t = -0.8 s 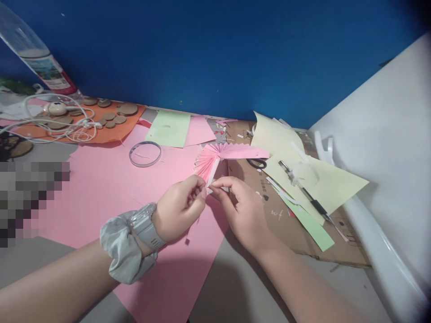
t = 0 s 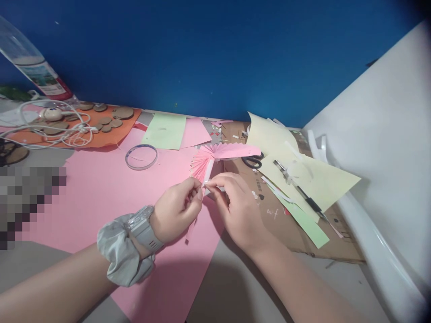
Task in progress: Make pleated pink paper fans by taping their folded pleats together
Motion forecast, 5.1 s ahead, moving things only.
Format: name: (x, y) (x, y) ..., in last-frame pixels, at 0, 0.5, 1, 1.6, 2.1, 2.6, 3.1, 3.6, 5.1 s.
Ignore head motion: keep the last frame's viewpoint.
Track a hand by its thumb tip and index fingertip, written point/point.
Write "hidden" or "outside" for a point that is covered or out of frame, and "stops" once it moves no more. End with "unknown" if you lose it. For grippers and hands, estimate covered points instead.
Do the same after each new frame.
pleated pink paper fan with handle: (213, 156) (218, 157) (215, 157) (218, 149) (191, 145) (175, 179) (176, 176) (177, 178) (177, 182)
white tape backing strip: (208, 173) (219, 174) (259, 164) hidden hidden hidden hidden hidden hidden
left hand: (199, 193)/(201, 198) (201, 199)/(203, 201) (200, 195)/(199, 202) (205, 197)/(207, 198) (207, 200)/(208, 199) (212, 205)/(220, 199) (208, 200)/(219, 195) (210, 199)/(217, 203) (212, 199)/(216, 199)
right hand: (214, 188)/(208, 189) (228, 175)/(226, 175) (263, 163)/(272, 158) (218, 183)/(214, 178) (211, 188)/(207, 183) (215, 189)/(215, 186) (214, 192)/(218, 191) (213, 192)/(217, 195) (212, 188)/(212, 190)

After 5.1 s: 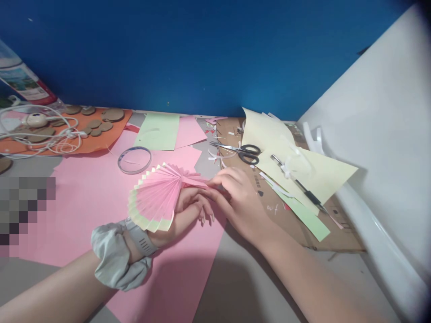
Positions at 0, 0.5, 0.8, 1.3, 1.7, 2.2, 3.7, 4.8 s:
pleated pink paper fan with handle: (172, 185) (174, 186) (173, 188) (172, 181) (171, 180) (173, 183) (172, 176) (178, 189)
left hand: (210, 200)/(214, 200) (211, 202)/(212, 208) (214, 204)/(213, 211) (208, 199)/(211, 200) (208, 200)/(210, 200) (210, 200)/(211, 204) (195, 182)/(213, 206) (223, 220)/(221, 218)

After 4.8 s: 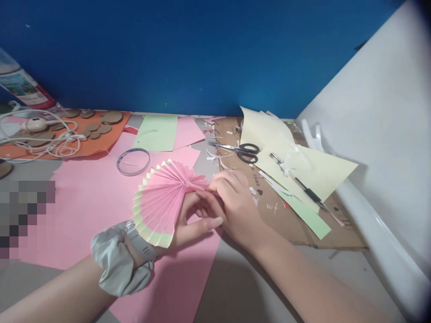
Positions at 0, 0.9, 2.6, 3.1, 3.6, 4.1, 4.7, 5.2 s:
pleated pink paper fan with handle: (176, 190) (178, 208) (175, 144) (165, 167) (156, 159) (152, 156) (155, 158) (156, 159)
left hand: (221, 220)/(219, 217) (223, 225)/(221, 224) (194, 181)/(195, 190) (192, 179)/(188, 193) (172, 167)/(176, 187) (182, 173)/(179, 194) (167, 163)/(164, 181) (155, 160)/(158, 193)
right hand: (206, 191)/(210, 197) (197, 195)/(202, 197) (210, 183)/(209, 188) (201, 196)/(207, 199) (196, 200)/(206, 213) (197, 195)/(204, 213) (194, 198)/(204, 213) (192, 203)/(201, 216)

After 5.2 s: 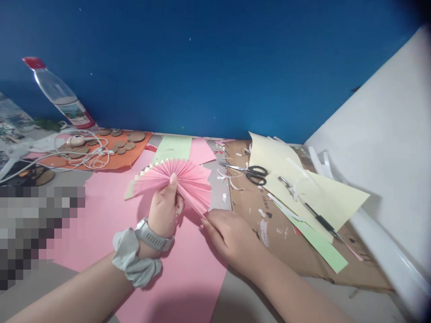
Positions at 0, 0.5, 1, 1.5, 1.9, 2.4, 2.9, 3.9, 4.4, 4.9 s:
pleated pink paper fan with handle: (175, 177) (173, 177) (178, 178) (174, 178) (173, 179) (176, 180) (195, 189) (202, 173) (225, 198) (227, 218)
left hand: (175, 178)/(175, 208) (198, 188)/(191, 202) (211, 202)/(202, 218) (215, 213)/(208, 199) (165, 173)/(180, 175) (176, 174)/(183, 173) (192, 181)/(205, 183) (185, 175)/(183, 174) (213, 207)/(217, 192) (220, 226)/(227, 221)
right hand: (204, 219)/(212, 234) (210, 211)/(211, 230) (212, 212)/(210, 228) (220, 208)/(216, 218) (216, 206)/(215, 215) (207, 216)/(211, 226) (222, 202)/(216, 195) (243, 187)/(232, 192) (239, 187)/(221, 183) (241, 184)/(225, 183)

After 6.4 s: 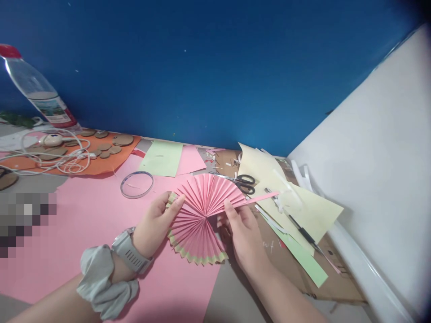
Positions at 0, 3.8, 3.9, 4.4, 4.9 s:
pleated pink paper fan with handle: (205, 215) (207, 210) (203, 201) (185, 184) (179, 180)
left hand: (184, 198)/(178, 211) (191, 203)/(184, 192) (186, 198)/(177, 188) (165, 186)/(154, 179) (159, 182)/(150, 179)
right hand: (227, 203)/(224, 210) (244, 198)/(225, 207) (245, 197)/(231, 202) (238, 202)/(228, 205) (230, 199)/(232, 206)

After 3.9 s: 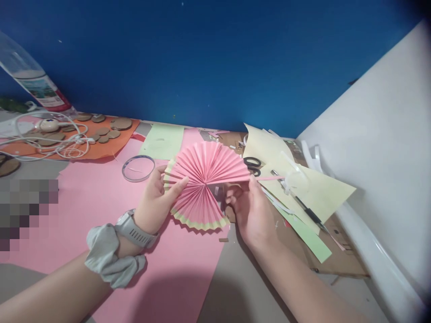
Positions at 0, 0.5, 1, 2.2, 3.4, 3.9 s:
pleated pink paper fan with handle: (205, 182) (186, 165) (180, 161) (177, 161) (191, 170) (189, 170)
left hand: (187, 179)/(178, 170) (166, 167)/(154, 161) (159, 163)/(150, 161) (137, 152)/(158, 149) (172, 162)/(170, 162) (170, 164)/(166, 155)
right hand: (250, 176)/(235, 182) (242, 183)/(232, 185) (234, 180)/(236, 187) (205, 201)/(202, 201) (228, 188)/(226, 198) (208, 196)/(207, 195)

